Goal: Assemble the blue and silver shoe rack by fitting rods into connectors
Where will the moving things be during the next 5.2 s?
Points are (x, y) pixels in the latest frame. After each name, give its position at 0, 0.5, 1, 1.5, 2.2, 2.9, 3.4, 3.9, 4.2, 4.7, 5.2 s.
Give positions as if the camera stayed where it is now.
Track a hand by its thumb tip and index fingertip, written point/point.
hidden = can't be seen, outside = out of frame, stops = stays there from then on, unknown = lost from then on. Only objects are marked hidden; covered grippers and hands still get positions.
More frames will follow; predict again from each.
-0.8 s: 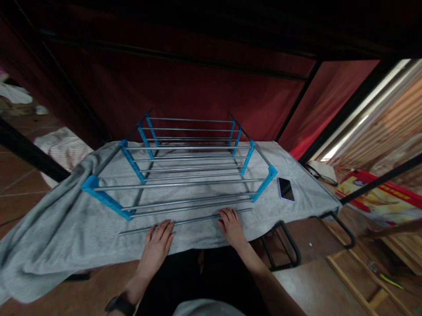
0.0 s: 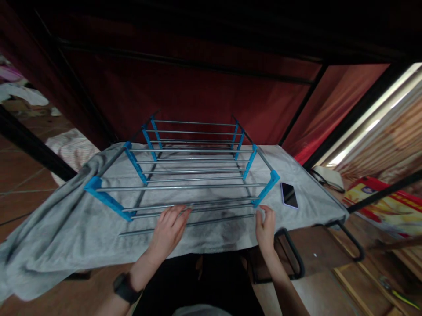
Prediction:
left hand: (184, 221)/(191, 212) (227, 191)/(229, 186) (231, 186)/(230, 184) (232, 186)/(231, 186) (233, 186)/(230, 186) (209, 192)/(204, 188) (210, 192)/(206, 188) (208, 191)/(205, 189) (207, 192)/(203, 189) (72, 188)/(94, 186) (96, 183)/(105, 188)
right hand: (260, 214)/(260, 207) (282, 177)/(269, 176) (279, 176)/(269, 175) stops

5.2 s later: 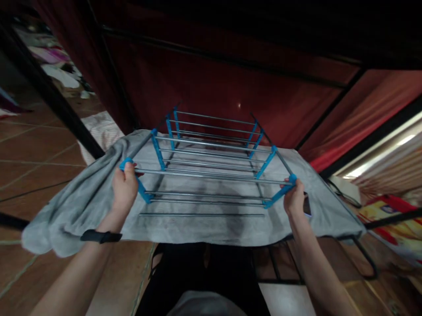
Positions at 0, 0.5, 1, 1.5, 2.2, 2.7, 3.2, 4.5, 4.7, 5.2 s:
silver metal rod: (204, 215) (204, 215) (204, 215) (202, 217) (217, 222) (203, 216) (206, 217) (212, 215) (212, 215) (220, 217)
right hand: (298, 180)/(291, 179) (300, 190)/(286, 184) (278, 204)/(272, 200) (252, 221)/(250, 216) (281, 220)/(281, 217) (255, 217)/(255, 215) (243, 216)/(244, 215) (249, 216)/(249, 216) (250, 216)/(250, 217) (260, 219)/(260, 223)

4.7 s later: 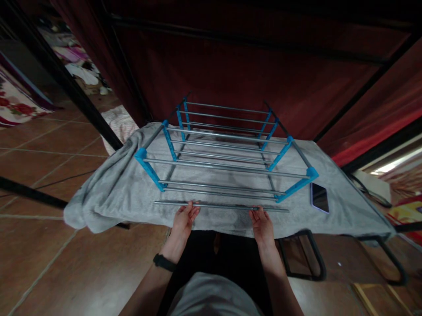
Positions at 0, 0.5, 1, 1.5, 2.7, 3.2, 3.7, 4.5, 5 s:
silver metal rod: (222, 205) (229, 208) (230, 208) (215, 205) (289, 180) (257, 212) (242, 210) (238, 210) (236, 211)
left hand: (193, 204)/(191, 205) (181, 199)/(180, 200) (174, 198)/(174, 198) (194, 202)/(192, 202) (240, 206)/(247, 197) (230, 216)/(236, 211) (206, 209)/(208, 207) (179, 203)/(184, 198) (181, 202)/(186, 195)
right hand: (260, 209)/(260, 209) (271, 212)/(270, 216) (273, 213)/(272, 212) (255, 211)/(256, 210) (256, 214)/(251, 213) (288, 214)/(289, 213) (301, 214)/(300, 213) unknown

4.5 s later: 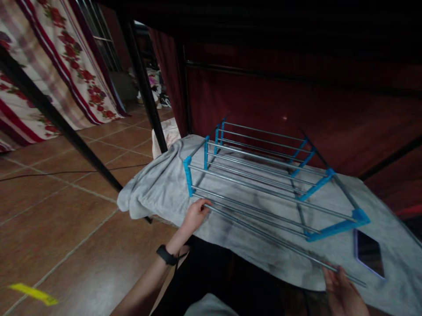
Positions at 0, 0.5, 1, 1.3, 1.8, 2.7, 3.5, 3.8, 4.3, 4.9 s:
silver metal rod: (264, 234) (263, 235) (254, 224) (257, 224) (257, 225) (253, 227) (235, 200) (236, 190) (294, 230) (252, 232)
left hand: (207, 210)/(212, 206) (210, 210)/(215, 204) (202, 202)/(201, 198) (205, 206)/(208, 202) (209, 210)/(211, 207) (225, 208)/(224, 208) (234, 197)/(237, 194) (250, 203)/(251, 194) (274, 231)/(293, 223) (254, 238)/(267, 235)

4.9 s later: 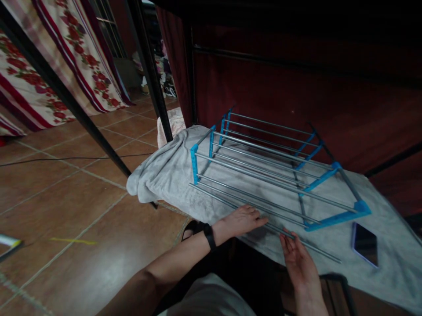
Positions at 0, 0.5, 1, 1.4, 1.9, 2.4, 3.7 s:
silver metal rod: (254, 219) (253, 220) (244, 207) (246, 198) (249, 200) (246, 201) (246, 213)
left hand: (256, 223)/(269, 221) (248, 219)/(260, 218) (240, 211)/(243, 206) (243, 203)/(244, 197) (230, 201)/(231, 197) (213, 197)/(215, 193) (199, 191)/(198, 189)
right hand: (296, 239)/(294, 235) (301, 243)/(303, 242) (302, 223)/(298, 222) (310, 211)/(305, 212) (313, 215)/(314, 215) (321, 217)/(320, 219) (309, 242)/(311, 244)

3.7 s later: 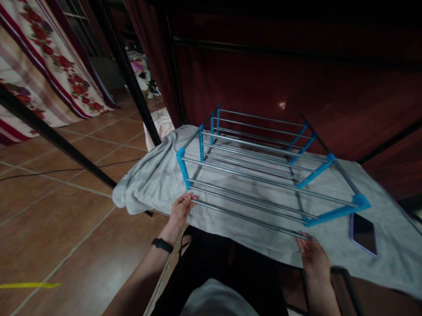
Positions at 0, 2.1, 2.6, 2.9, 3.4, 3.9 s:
silver metal rod: (243, 216) (251, 214) (248, 216) (244, 216) (240, 211) (242, 209)
left hand: (192, 197)/(191, 195) (208, 189)/(203, 183) (203, 191)/(200, 184) (202, 191)/(198, 186) (197, 192)/(196, 191) (201, 201)/(202, 198)

